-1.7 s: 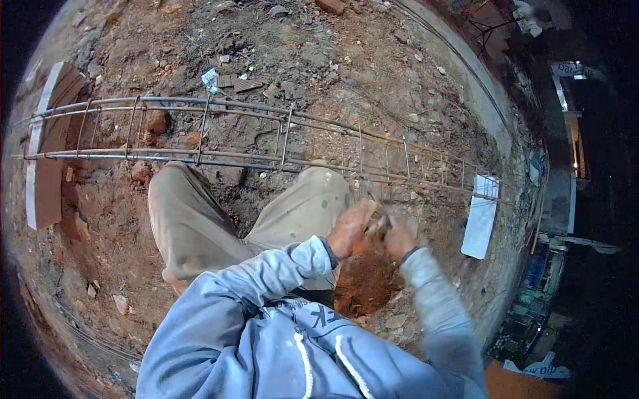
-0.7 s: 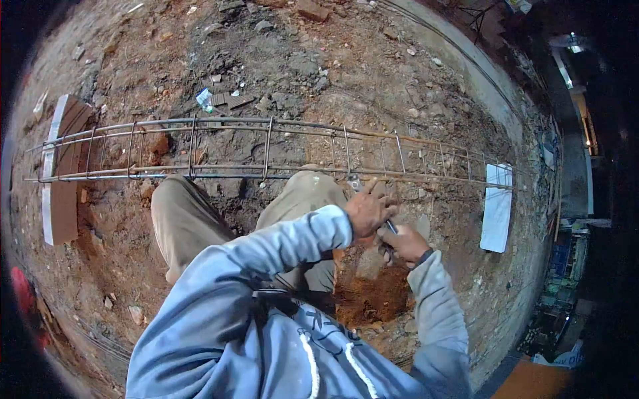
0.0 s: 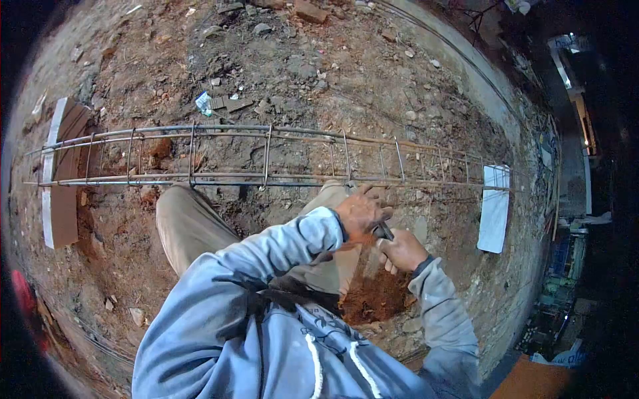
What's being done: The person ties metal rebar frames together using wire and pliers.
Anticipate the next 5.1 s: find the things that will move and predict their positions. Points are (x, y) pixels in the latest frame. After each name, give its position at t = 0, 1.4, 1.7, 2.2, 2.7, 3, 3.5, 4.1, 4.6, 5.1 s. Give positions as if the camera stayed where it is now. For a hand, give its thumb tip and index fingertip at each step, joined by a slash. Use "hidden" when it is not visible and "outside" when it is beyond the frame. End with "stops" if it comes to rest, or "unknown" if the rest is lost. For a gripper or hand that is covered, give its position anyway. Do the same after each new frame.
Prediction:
metal pliers: (378, 222) (386, 172) (352, 153) (391, 192) (390, 202) (393, 200) (395, 200) (387, 215) (365, 214) (363, 216)
left hand: (371, 232)/(388, 215) (373, 181)/(374, 154) (295, 179)/(295, 159) (346, 190)/(357, 160) (373, 200)/(377, 190) (382, 210)/(391, 184) (385, 211)/(391, 187) (371, 226)/(380, 209) (339, 182)/(334, 185) (334, 183)/(327, 194)
right hand: (380, 241)/(382, 247) (406, 159)/(401, 151) (365, 118)/(360, 118) (407, 203)/(415, 209) (397, 207)/(412, 201) (396, 214)/(408, 208) (404, 212)/(415, 205) (392, 227)/(397, 224) (367, 238)/(368, 231) (369, 238)/(361, 234)

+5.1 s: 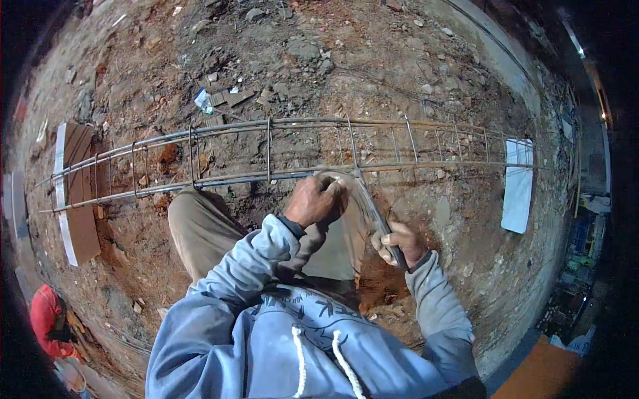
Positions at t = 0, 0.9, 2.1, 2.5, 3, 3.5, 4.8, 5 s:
metal pliers: (375, 214) (357, 183) (377, 156) stops
thin piece of tie wire: hidden (320, 204) (285, 190) (269, 184) (270, 176) (264, 186) (266, 177) (264, 178)
left hand: (342, 182)/(335, 192) (315, 173)/(318, 182) (277, 168)/(282, 180) (272, 160)/(264, 159) (264, 164)/(258, 167) (257, 197)/(263, 194) (260, 176)/(263, 176) (252, 174)/(259, 173)
right hand: (382, 240)/(374, 233) (373, 193)/(378, 192) (292, 203)/(291, 199) (283, 193)/(276, 189) (280, 178)/(274, 178) (271, 185)/(275, 184) (262, 179)/(275, 183) (264, 180)/(274, 182)

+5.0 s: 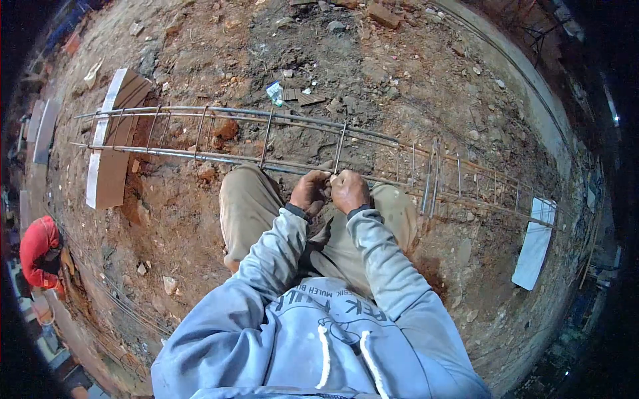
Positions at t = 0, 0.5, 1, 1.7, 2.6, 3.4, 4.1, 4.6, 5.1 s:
metal pliers: (431, 181) (431, 181) (431, 181) (431, 181) (431, 181) (395, 198) (353, 230) (353, 223) (362, 217)
left hand: (322, 169)/(330, 170) (314, 158)/(331, 165) (335, 173)/(335, 174) (334, 169)/(336, 171) stops
right hand: (332, 177)/(339, 182) (333, 180)/(340, 184) (333, 187)/(338, 192) (346, 179)/(339, 188) (357, 184)/(364, 182) (389, 236)/(392, 231) (347, 267)/(358, 238) (354, 261)/(361, 233) (365, 251)/(368, 218)

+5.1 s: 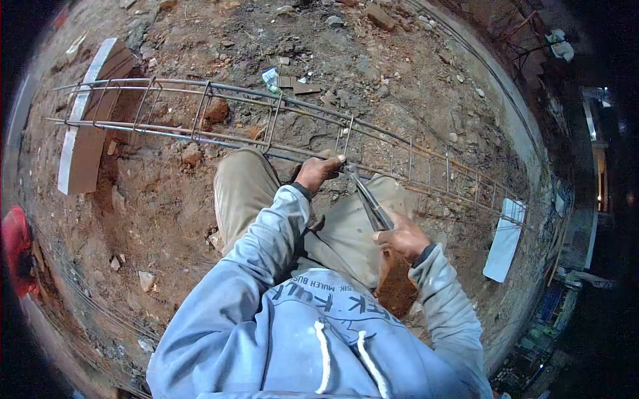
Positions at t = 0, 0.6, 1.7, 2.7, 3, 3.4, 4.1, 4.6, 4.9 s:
metal pliers: (370, 204) (351, 209) (348, 215) (373, 204) (371, 204) (358, 209) (371, 203) (418, 160) (419, 162)
left hand: (341, 155)/(342, 164) (334, 168)/(334, 178) (353, 181)/(359, 192) (363, 172)/(379, 184) (370, 174)/(379, 191) (360, 181)/(367, 186) (369, 183)/(368, 196) (171, 219)/(169, 222) (211, 255)/(207, 260)
right hand: (374, 236)/(374, 206) (351, 236)/(341, 243) (353, 238)/(338, 240) (377, 231)/(390, 222) (373, 225)/(373, 236) (362, 225)/(349, 236) (370, 227)/(368, 232) (411, 176)/(422, 164) (419, 184)/(425, 168)

